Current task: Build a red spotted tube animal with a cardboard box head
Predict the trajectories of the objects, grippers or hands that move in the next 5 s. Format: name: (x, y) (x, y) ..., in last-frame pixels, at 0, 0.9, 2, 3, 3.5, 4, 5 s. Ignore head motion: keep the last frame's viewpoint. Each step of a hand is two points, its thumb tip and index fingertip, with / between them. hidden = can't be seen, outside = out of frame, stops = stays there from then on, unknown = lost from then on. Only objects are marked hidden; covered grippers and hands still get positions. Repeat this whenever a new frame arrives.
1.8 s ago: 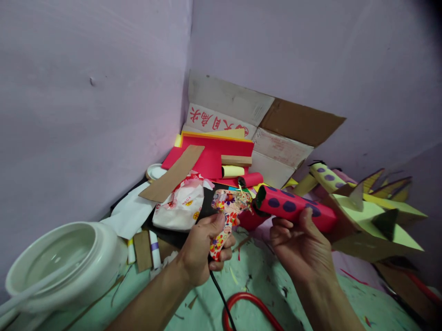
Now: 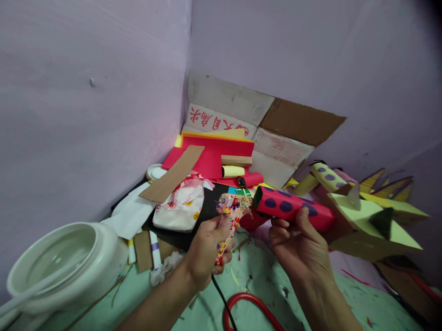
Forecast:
floral-patterned hot glue gun: (231, 218) (224, 215) (242, 257) outside outside outside outside
left hand: (235, 215)/(234, 228) (226, 212)/(225, 226) (257, 267)/(241, 274) outside (261, 238)/(241, 211) (287, 197)/(286, 182) (283, 207)/(289, 195)
right hand: (302, 205)/(296, 212) (301, 208)/(292, 211) outside outside outside (309, 248)/(306, 238) (275, 215)/(275, 214)

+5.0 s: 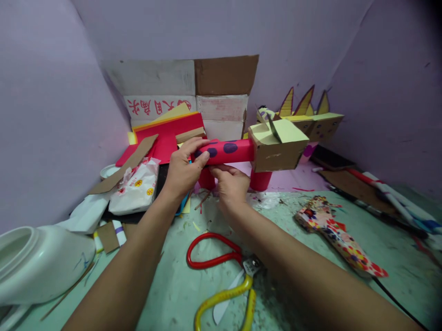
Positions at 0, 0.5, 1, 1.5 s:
right hand: (211, 165)/(212, 164) (223, 172)/(224, 168) (209, 171)/(212, 163) (211, 167)/(214, 166)

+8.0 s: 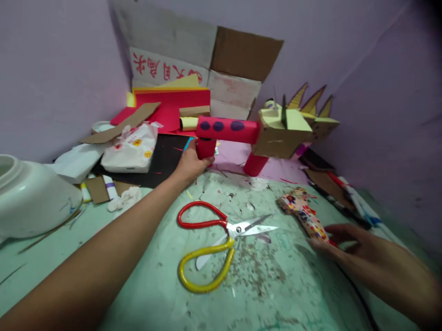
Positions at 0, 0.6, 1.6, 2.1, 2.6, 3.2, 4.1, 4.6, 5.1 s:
floral-patterned hot glue gun: (305, 212) (297, 216) (227, 172) (226, 170) (227, 170) (228, 170) (228, 169) (248, 178) (299, 194)
right hand: (313, 238)/(322, 240) (301, 236)/(290, 215) (236, 186)/(233, 158) (234, 183)/(229, 159) (234, 183)/(229, 161) (235, 183)/(232, 164) (234, 181)/(231, 164) (256, 194)/(250, 167) (304, 205)/(301, 196)

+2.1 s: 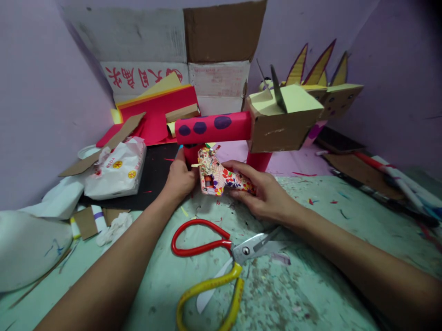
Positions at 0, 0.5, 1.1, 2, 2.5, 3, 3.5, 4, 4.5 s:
floral-patterned hot glue gun: (222, 177) (223, 177) (223, 176) (223, 176) (248, 186) (321, 191) (313, 195) stops
left hand: (203, 165)/(199, 149) (202, 168)/(199, 149) (202, 167)/(198, 148) (203, 167)/(199, 148) (204, 165)/(197, 150) (204, 163)/(196, 151) (204, 166)/(194, 148) (190, 166)/(186, 140) (174, 133)/(184, 119)
right hand: (233, 192)/(222, 164) (233, 191)/(223, 166) (234, 191)/(226, 169) (232, 190)/(225, 170) (259, 206)/(247, 172) (329, 207)/(323, 192) (325, 70)/(335, 24) (272, 139)/(288, 86) (275, 138)/(286, 87)

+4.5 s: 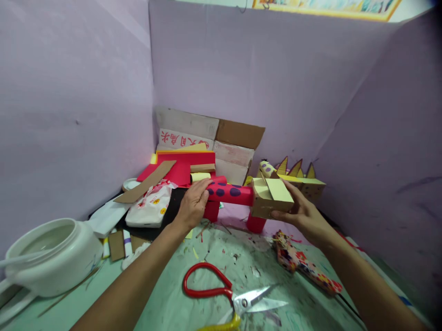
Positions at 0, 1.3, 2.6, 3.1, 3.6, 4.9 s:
red spotted tube animal with cardboard box head: (247, 195) (245, 194) (245, 194) (248, 192) (256, 182) (249, 195)
left hand: (208, 191)/(214, 181) (208, 190)/(214, 181) (207, 190)/(213, 182) (205, 190)/(201, 176) (204, 199)/(206, 192) (202, 206)/(203, 192)
right hand: (271, 211)/(278, 178) (270, 210)/(270, 180) (271, 210)/(269, 181) (272, 209)/(274, 183) (278, 201)/(287, 181) (278, 214)/(277, 185)

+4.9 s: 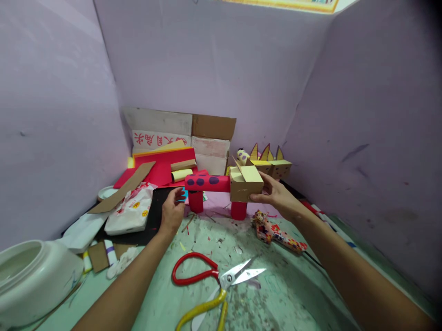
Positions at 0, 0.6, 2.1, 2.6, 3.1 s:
left hand: (184, 203)/(184, 189) (183, 201)/(182, 189) (185, 208)/(184, 201) unknown
right hand: (250, 196)/(249, 171) (274, 196)/(282, 179) (231, 294)/(228, 275) unknown

